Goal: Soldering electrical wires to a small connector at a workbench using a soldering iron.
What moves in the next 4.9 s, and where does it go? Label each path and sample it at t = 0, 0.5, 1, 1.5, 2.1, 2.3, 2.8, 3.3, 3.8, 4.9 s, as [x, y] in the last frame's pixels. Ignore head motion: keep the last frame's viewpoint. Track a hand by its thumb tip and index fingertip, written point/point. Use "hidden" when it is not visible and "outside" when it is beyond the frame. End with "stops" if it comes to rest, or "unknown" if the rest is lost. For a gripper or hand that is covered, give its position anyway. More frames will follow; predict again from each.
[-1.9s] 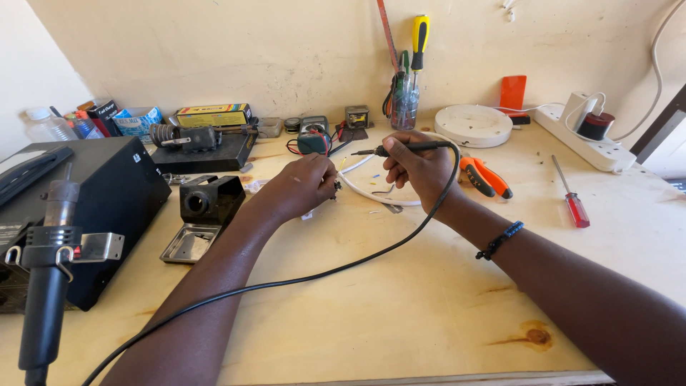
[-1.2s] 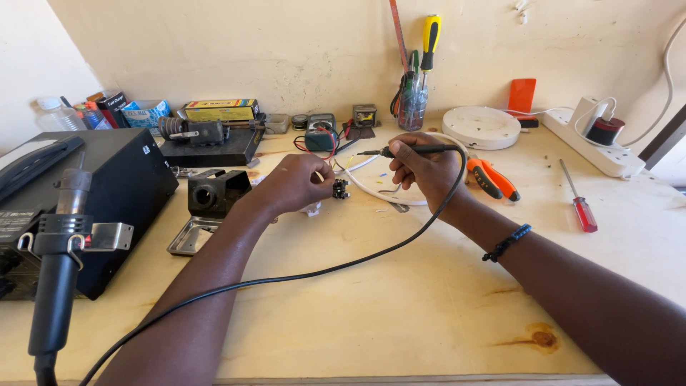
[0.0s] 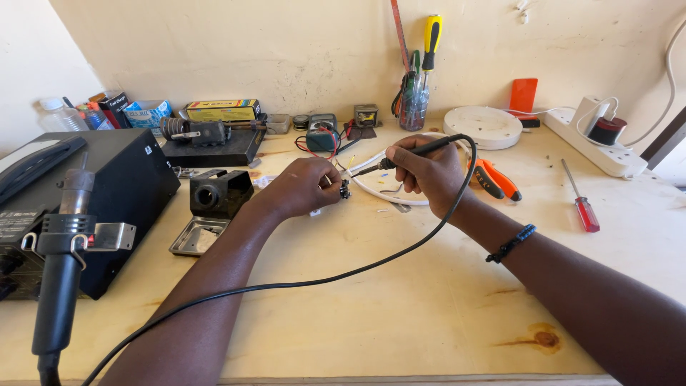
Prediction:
small black connector: [344, 190] [345, 189] [345, 189] [344, 189] [339, 187] [333, 182] [322, 183] stops
left hand: [342, 189]/[336, 189] [341, 194]/[340, 193] [342, 189]/[338, 189] [344, 187]/[341, 185] [341, 187]/[347, 180] [339, 175]/[342, 167] [332, 172]/[334, 168] [332, 173]/[335, 170] stops
right hand: [390, 152]/[390, 152] [391, 155]/[390, 153] [391, 157]/[388, 156] [392, 158]/[389, 155] [391, 158]/[388, 155] [392, 158]/[389, 155] [390, 156]/[386, 153] [381, 154]/[380, 156] stops

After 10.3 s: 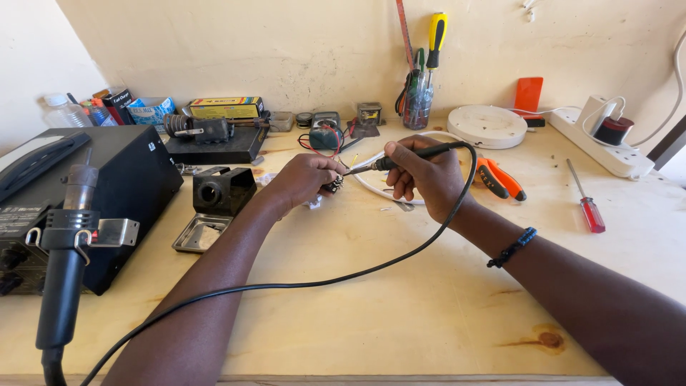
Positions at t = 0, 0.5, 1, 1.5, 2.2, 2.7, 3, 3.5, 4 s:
black soldering iron: [402, 159] [403, 162] [397, 168] [394, 170] [400, 164] [382, 126] [244, 107] [156, 191] [159, 193]
small black connector: [333, 184] [336, 187] [335, 191] [335, 191] [336, 189] [348, 194] [349, 188] [362, 189] hidden
white electrical cable: [463, 143] [464, 144] [466, 145] [466, 146] [465, 144] [453, 171] [450, 150] [461, 150] [464, 151]
left hand: [333, 175]/[346, 171] [338, 180]/[347, 172] [341, 183]/[349, 178] [342, 183]/[350, 180] [342, 180]/[351, 179] [347, 181]/[354, 177] [342, 181]/[344, 180] [361, 187]/[368, 181] [370, 187]/[373, 179]
right hand: [388, 147]/[386, 154] [388, 149]/[386, 157] [379, 159]/[379, 163] [376, 165]/[376, 167] [383, 155]/[383, 160] [371, 133]/[375, 119] [234, 110]/[239, 116] [165, 199]/[162, 181] [215, 186]/[205, 192]

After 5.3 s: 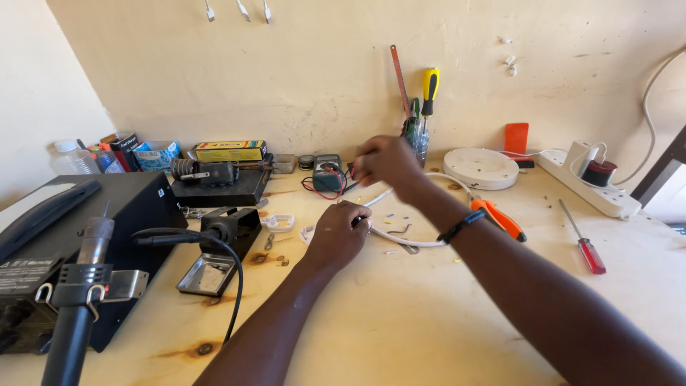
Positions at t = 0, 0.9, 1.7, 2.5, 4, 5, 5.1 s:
small black connector: [358, 221] [362, 219] [357, 213] [362, 207] [363, 218] stops
white electrical cable: [464, 187] [443, 242] [468, 212] [469, 190] stops
black tweezers: hidden hidden [410, 180] [414, 189] [397, 202] stops
left hand: [367, 220]/[370, 215] [368, 220]/[366, 211] [365, 215]/[359, 207] [367, 215]/[364, 193] [368, 232]/[374, 207] stops
right hand: [360, 161]/[356, 154] [409, 119]/[410, 118] [405, 150]/[405, 154] [396, 200]/[393, 201] [379, 217]/[384, 209] stops

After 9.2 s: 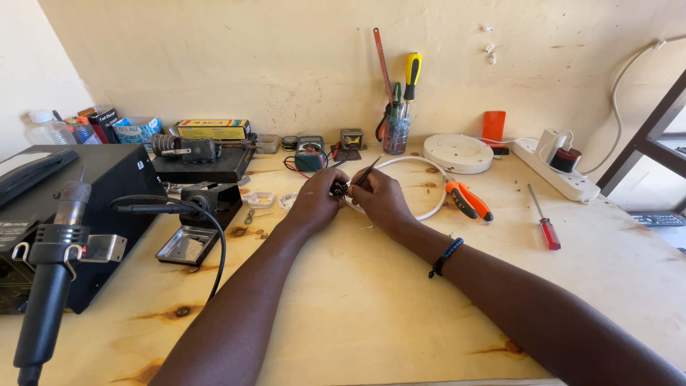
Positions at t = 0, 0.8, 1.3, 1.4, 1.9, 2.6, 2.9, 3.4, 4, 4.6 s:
black tweezers: [366, 174] [363, 175] [366, 172] [367, 172] [366, 172] [367, 175] [368, 175] [362, 181] [346, 216] [354, 207]
left hand: [343, 203]/[346, 180] [343, 205]/[348, 182] [344, 203]/[350, 181] [343, 204]/[350, 181] [343, 202]/[350, 181] [345, 203]/[351, 182] [344, 203]/[349, 181] [341, 181]/[349, 177] stops

